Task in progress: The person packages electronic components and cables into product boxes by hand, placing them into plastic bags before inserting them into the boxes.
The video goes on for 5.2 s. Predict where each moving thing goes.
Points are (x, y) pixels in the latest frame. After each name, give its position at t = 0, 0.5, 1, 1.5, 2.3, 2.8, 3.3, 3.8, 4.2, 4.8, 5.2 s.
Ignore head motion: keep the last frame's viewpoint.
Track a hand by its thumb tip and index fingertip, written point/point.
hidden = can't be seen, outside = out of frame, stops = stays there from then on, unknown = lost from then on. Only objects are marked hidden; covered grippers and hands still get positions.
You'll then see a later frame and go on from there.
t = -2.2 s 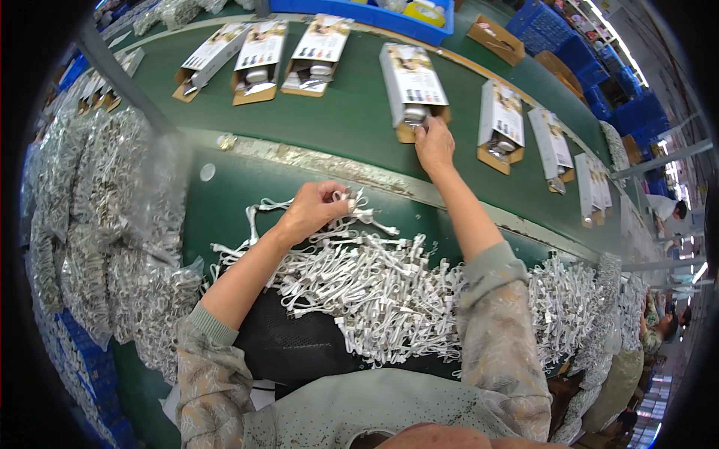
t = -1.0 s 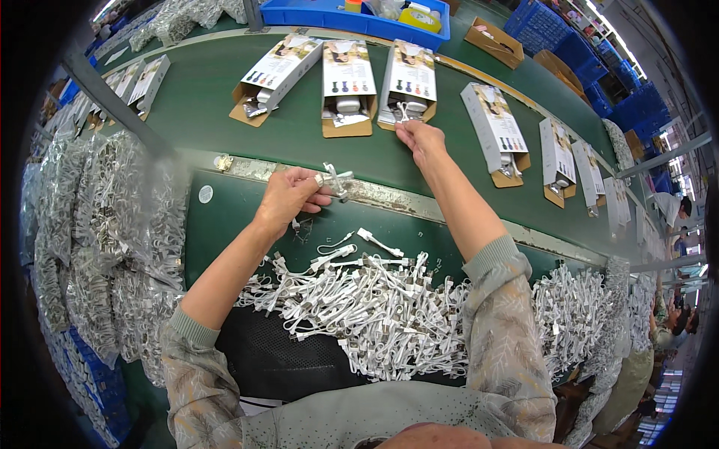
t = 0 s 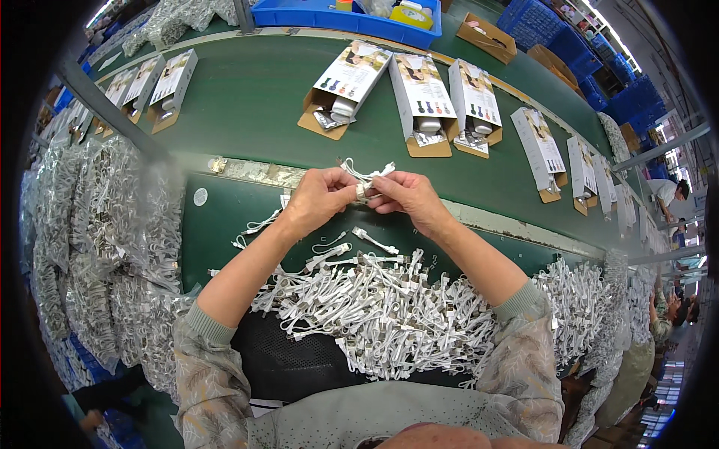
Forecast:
white USB cable: (357, 175) (363, 118) hidden hidden hidden hidden hidden hidden hidden hidden hidden
white USB cable: (380, 174) (376, 160) (447, 169) hidden hidden hidden hidden hidden hidden hidden hidden
white USB cable: hidden hidden hidden hidden (343, 235) (288, 189) (296, 190) (294, 155) (293, 113) hidden hidden
white USB cable: hidden hidden hidden hidden (411, 256) (389, 169) hidden hidden hidden hidden hidden
white USB cable: (374, 241) (374, 241) (374, 241) (374, 241) (363, 253) (325, 192) (336, 194) (362, 146) (377, 116) hidden hidden
white USB cable: hidden hidden hidden hidden hidden hidden hidden (289, 210) (289, 210) (289, 211) (291, 196)
left hand: (359, 189)/(356, 191) (353, 131)/(347, 132) (336, 167)/(338, 165) (315, 219)/(316, 207) (336, 248)/(331, 244) (302, 193)/(302, 196) (312, 194)/(311, 198) (308, 166)/(310, 160) (302, 123)/(297, 128) (275, 203)/(289, 193) (272, 203)/(271, 198)
right hand: (381, 176)/(373, 184) (384, 186)/(389, 166) (457, 176)/(461, 178) (524, 164)/(526, 164) (411, 248)/(413, 238) (397, 163)/(397, 160) (398, 128)/(401, 123) (370, 154)/(367, 163) (379, 119)/(378, 118) (348, 230)/(353, 222) (345, 225)/(348, 222)

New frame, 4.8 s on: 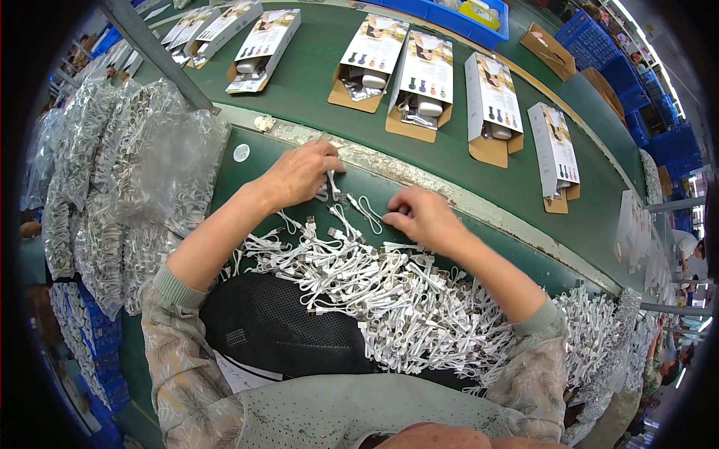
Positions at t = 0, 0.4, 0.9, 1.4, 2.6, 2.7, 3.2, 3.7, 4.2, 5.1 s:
white USB cable: (333, 185) (338, 170) (319, 102) hidden hidden hidden hidden hidden hidden hidden
white USB cable: hidden (311, 198) (311, 198) (311, 198) (345, 69) hidden hidden hidden hidden hidden
white USB cable: hidden hidden hidden (349, 217) (364, 185) (384, 171) (406, 144) (411, 95) hidden hidden
white USB cable: hidden hidden hidden hidden hidden hidden (374, 237) (334, 112) hidden hidden
left hand: (321, 174)/(337, 167) (317, 174)/(317, 169) (307, 115)/(306, 120) (324, 160)/(330, 141) (338, 80)/(337, 75) (360, 123)/(362, 111) (352, 241)/(354, 233) (323, 129)/(318, 132) (388, 102)/(381, 86) (325, 165)/(323, 172)
right hand: (390, 215)/(396, 208) (388, 209)/(391, 207) (422, 116)/(432, 133) (360, 238)/(358, 213) (375, 211)/(379, 210) (382, 188)/(388, 190) (415, 157)/(408, 161) (411, 99)/(410, 101) (436, 154)/(437, 164) (422, 205)/(424, 211)

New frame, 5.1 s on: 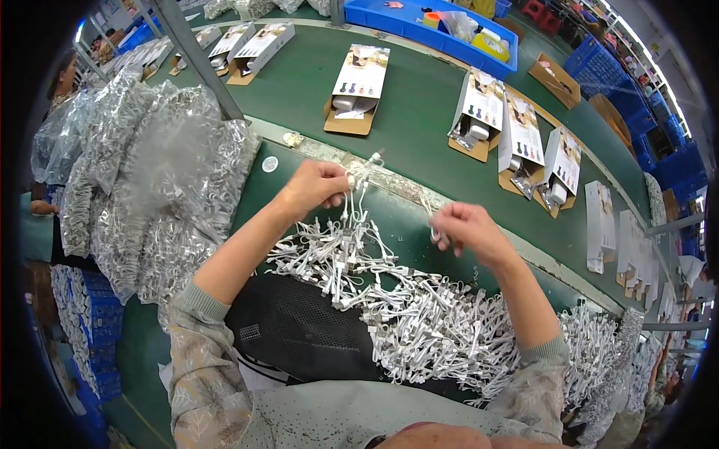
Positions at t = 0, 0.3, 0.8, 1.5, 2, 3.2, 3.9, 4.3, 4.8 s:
white USB cable: (430, 214) (394, 141) (416, 143) hidden hidden hidden hidden hidden hidden
white USB cable: (357, 183) (351, 176) (357, 183) (344, 186) (346, 95) hidden hidden hidden hidden
white USB cable: hidden hidden hidden (393, 188) (388, 190) hidden (455, 129) (488, 142) hidden
left hand: (351, 183)/(349, 189) (343, 180)/(340, 189) (351, 188)/(347, 196) (330, 181)/(328, 179) (348, 101)/(343, 100) (455, 124)/(451, 122) (357, 175)/(358, 171) (340, 216)/(362, 206) (356, 209)/(359, 205)
right hand: (435, 222)/(436, 228) (403, 138)/(392, 148) (420, 140)/(409, 153) (410, 200)/(411, 193) (406, 203)/(409, 197) (404, 205)/(408, 199) (467, 135)/(468, 131) (492, 150)/(496, 146) (403, 238)/(399, 226)

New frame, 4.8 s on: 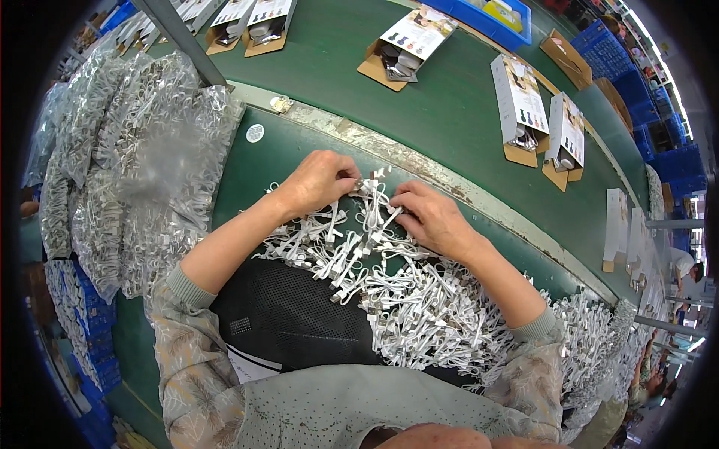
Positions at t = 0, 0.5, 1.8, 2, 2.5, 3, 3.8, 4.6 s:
white USB cable: (389, 219) (438, 136) hidden hidden hidden hidden hidden hidden
white USB cable: (368, 185) (366, 169) (360, 111) (366, 84) hidden hidden hidden hidden
white USB cable: hidden hidden (414, 142) (437, 98) (454, 114) hidden hidden hidden
white USB cable: hidden (401, 175) (401, 175) (401, 175) (401, 175) (404, 178) (346, 76) hidden
white USB cable: hidden (415, 228) (415, 228) (415, 228) (415, 228) (414, 231) (422, 77) hidden
left hand: (349, 183)/(353, 178) (352, 176)/(344, 183) (341, 126)/(339, 134) (351, 99)/(350, 104) (391, 72)/(391, 71) (381, 168)/(394, 157) (343, 91)/(334, 97) (346, 196)/(355, 188)
right hand: (403, 217)/(399, 203) (454, 157)/(441, 164) (421, 155)/(419, 165) (437, 113)/(434, 124) (464, 103)/(464, 106) (431, 228)/(424, 214) (424, 88)/(421, 93) (394, 229)/(388, 218)

